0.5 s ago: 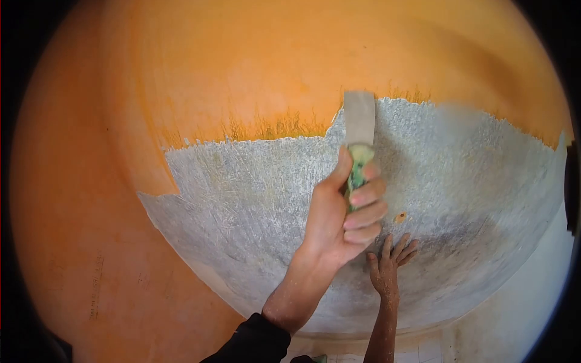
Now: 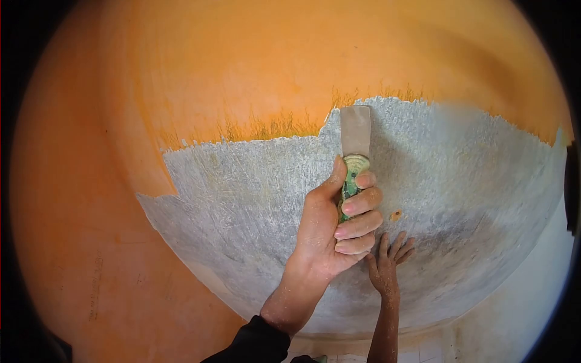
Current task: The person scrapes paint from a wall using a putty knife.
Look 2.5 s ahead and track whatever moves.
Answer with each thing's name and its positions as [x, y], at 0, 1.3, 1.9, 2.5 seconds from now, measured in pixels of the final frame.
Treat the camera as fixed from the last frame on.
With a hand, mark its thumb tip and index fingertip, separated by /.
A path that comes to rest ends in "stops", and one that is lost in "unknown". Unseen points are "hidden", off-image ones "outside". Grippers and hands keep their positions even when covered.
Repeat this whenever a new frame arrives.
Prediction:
left hand: [337, 164]/[358, 183] [338, 165]/[362, 184] [337, 173]/[362, 190] [345, 159]/[372, 177]

